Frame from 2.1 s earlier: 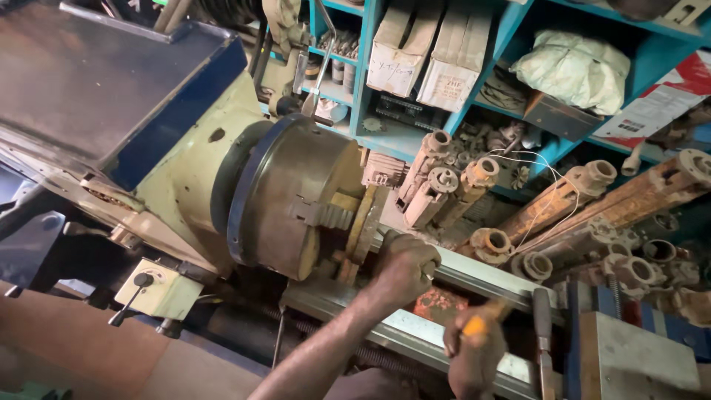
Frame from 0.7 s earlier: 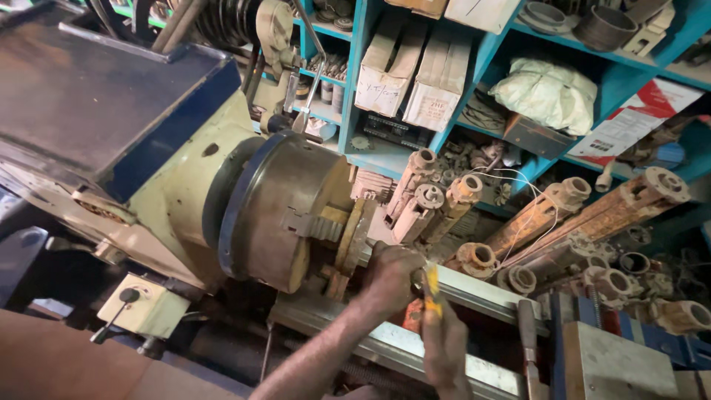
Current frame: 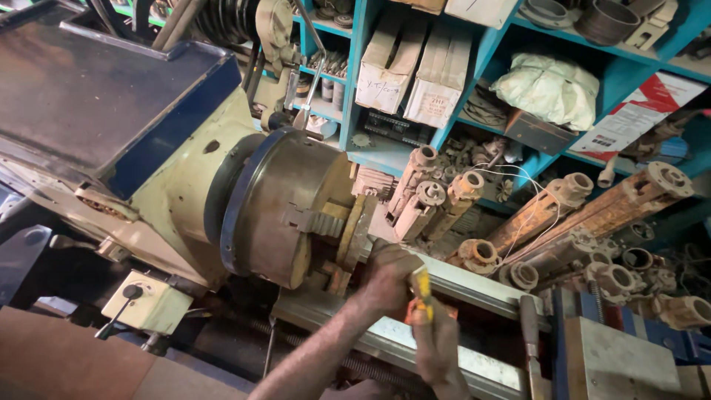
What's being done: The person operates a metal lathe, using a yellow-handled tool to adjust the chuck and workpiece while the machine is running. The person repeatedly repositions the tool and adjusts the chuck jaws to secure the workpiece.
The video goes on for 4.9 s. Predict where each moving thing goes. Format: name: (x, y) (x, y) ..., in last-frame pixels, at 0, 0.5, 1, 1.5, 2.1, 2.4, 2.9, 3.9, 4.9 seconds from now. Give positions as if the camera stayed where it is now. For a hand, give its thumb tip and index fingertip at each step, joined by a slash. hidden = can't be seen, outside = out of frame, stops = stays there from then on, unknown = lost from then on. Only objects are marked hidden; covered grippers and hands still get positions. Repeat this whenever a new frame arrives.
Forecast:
yellow-handled pliers: (423, 298) (452, 342) (472, 379) (415, 300) (459, 377) (464, 360) (439, 338) (472, 360) (442, 310)
left hand: (420, 283)/(415, 276) (414, 268)/(418, 267) (412, 269)/(416, 270) (419, 278)/(417, 271) (410, 270)/(415, 270) (411, 270)/(416, 272) (411, 269)/(416, 269) (413, 271)/(416, 273) (422, 264)/(423, 268)
right hand: (422, 310)/(415, 313) (453, 334)/(440, 326) (451, 390)/(443, 357) (410, 320)/(411, 322) (440, 380)/(439, 353) (444, 360)/(436, 338) (423, 341)/(424, 333) (456, 364)/(448, 340) (441, 317)/(428, 314)

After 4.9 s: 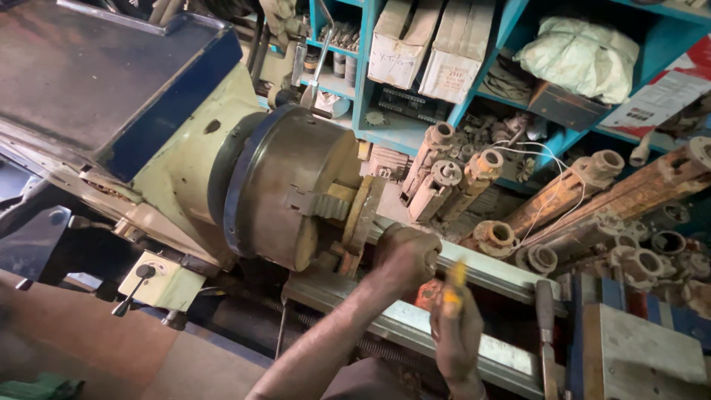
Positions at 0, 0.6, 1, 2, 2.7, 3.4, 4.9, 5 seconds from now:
yellow-handled pliers: (453, 294) (466, 286) (507, 299) (541, 278) (514, 286) (503, 281) (539, 289) (503, 291)
thin metal punch: (429, 264) (432, 253) (440, 245) (436, 252) stops
left hand: (434, 246)/(434, 251) (431, 247)/(443, 238) (433, 243)/(438, 236) (435, 243)/(437, 243) (434, 239)/(437, 239) (432, 239)/(436, 238) (433, 242)/(433, 245) (433, 249)/(434, 247)
right hand: (451, 302)/(438, 297) (465, 293)/(448, 297) (506, 305)/(487, 285) (526, 289)/(502, 283) (499, 286)/(480, 279) (490, 279)/(472, 279) (526, 301)/(500, 290) (502, 287)/(480, 285)

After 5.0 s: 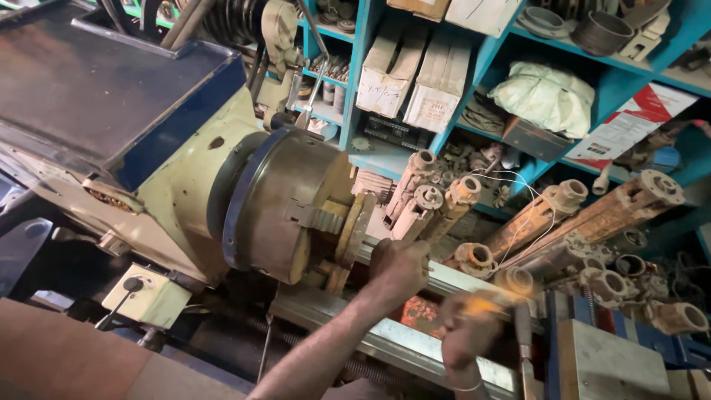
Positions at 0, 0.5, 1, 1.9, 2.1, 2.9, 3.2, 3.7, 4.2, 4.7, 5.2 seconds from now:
yellow-handled pliers: (489, 301) (449, 278) (522, 282) (523, 283) (444, 264) (459, 248) (435, 248) (462, 245) (534, 266) (523, 276) (468, 289)
thin metal punch: (424, 268) (422, 262) (420, 263) (423, 252) (425, 248) (419, 239) (416, 233) (415, 233) (417, 235) (416, 243) (458, 287)
left hand: (423, 262)/(424, 260) (420, 256)/(428, 252) (418, 254)/(425, 255) (422, 251)/(424, 245) (424, 250)/(427, 243) (420, 242)/(423, 235) (421, 243)/(426, 221) (419, 233)/(420, 230) (419, 237)/(422, 235) (418, 242)/(423, 237) (461, 289)/(474, 288)
right hand: (488, 298)/(467, 297) (449, 288)/(438, 298) (508, 291)/(483, 288) (513, 294)/(493, 279) (452, 279)/(448, 267) (461, 264)/(462, 259) (446, 266)/(449, 255) (466, 265)/(460, 259) (516, 275)/(494, 261) (488, 289)/(484, 275) (457, 295)/(447, 287)

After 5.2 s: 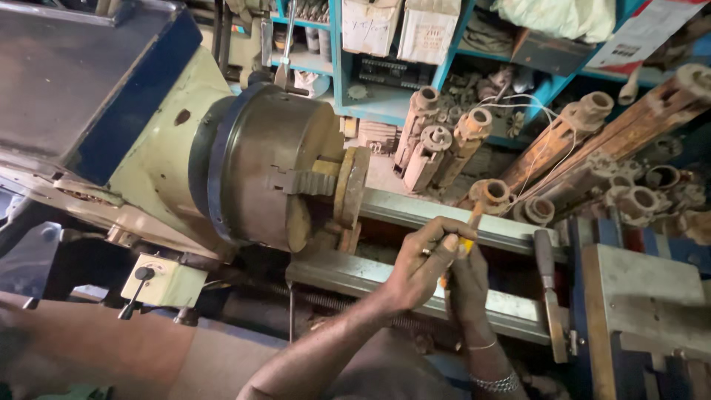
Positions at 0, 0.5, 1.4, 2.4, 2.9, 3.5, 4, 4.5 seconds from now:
yellow-handled pliers: (469, 236) (441, 258) (431, 249) (438, 260) (463, 243) (517, 258) (420, 232) (461, 251)
thin metal punch: (453, 238) (430, 260) (422, 246) (438, 216) (424, 205) (425, 214) (365, 200) (368, 193)
left hand: (457, 240)/(471, 236) (290, 140)/(241, 98) (255, 196)/(240, 165) (447, 210)/(461, 193) (436, 209)/(443, 200) (419, 215)/(422, 212) (413, 225)/(419, 217) (412, 225)/(417, 227)
right hand: (458, 243)/(447, 236) (438, 264)/(427, 274) (428, 254)/(421, 266) (438, 264)/(422, 262) (465, 256)/(459, 244) (501, 272)/(527, 239) (435, 257)/(439, 246) (451, 272)/(470, 242)

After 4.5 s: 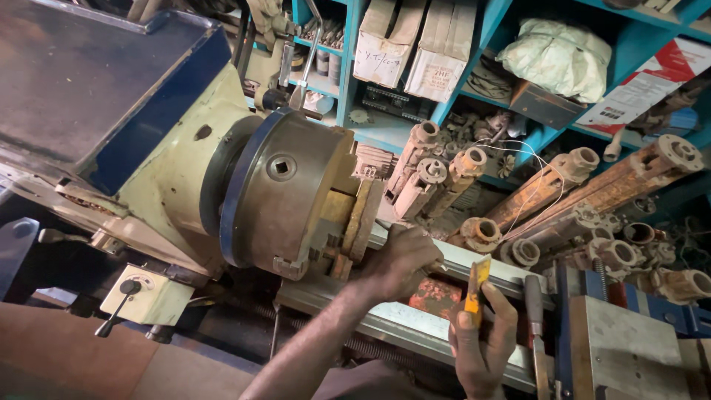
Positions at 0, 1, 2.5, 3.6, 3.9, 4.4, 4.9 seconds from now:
yellow-handled pliers: (474, 296) (435, 296) (447, 285) (540, 307) (544, 292) (524, 297) (455, 272)
thin metal punch: (383, 226) (381, 227) (406, 243) stops
left hand: (424, 262)/(430, 266) (425, 263)/(421, 264) (428, 261)/(425, 264) (440, 245)/(436, 253) stops
right hand: (463, 317)/(484, 288) (438, 324)/(434, 307) (447, 307)/(445, 292) (518, 301)/(491, 290) (528, 302)/(509, 288) (492, 294)/(479, 288) (477, 286)/(464, 285)

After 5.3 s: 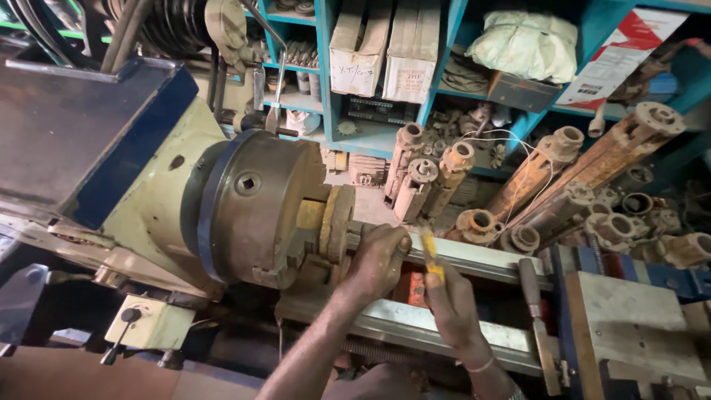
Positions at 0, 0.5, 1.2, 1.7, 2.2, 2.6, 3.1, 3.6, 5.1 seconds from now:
yellow-handled pliers: (431, 261) (491, 284) (446, 272) (502, 285) (518, 290) (524, 303) (421, 262) (432, 259) (452, 251)
left hand: (409, 239)/(404, 247) (409, 241)/(403, 248) (405, 239)/(402, 246) (401, 237)/(400, 244) (397, 237)/(396, 247) (398, 238)/(396, 247) (395, 241)/(398, 242) (396, 242)/(397, 245) (414, 233)/(413, 232)
right hand: (436, 273)/(431, 275) (483, 294)/(462, 282) (448, 281)/(433, 282) (488, 301)/(465, 287) (494, 301)/(473, 283) (497, 312)/(478, 291) (446, 277)/(435, 269) (435, 275)/(427, 272) (451, 264)/(441, 258)

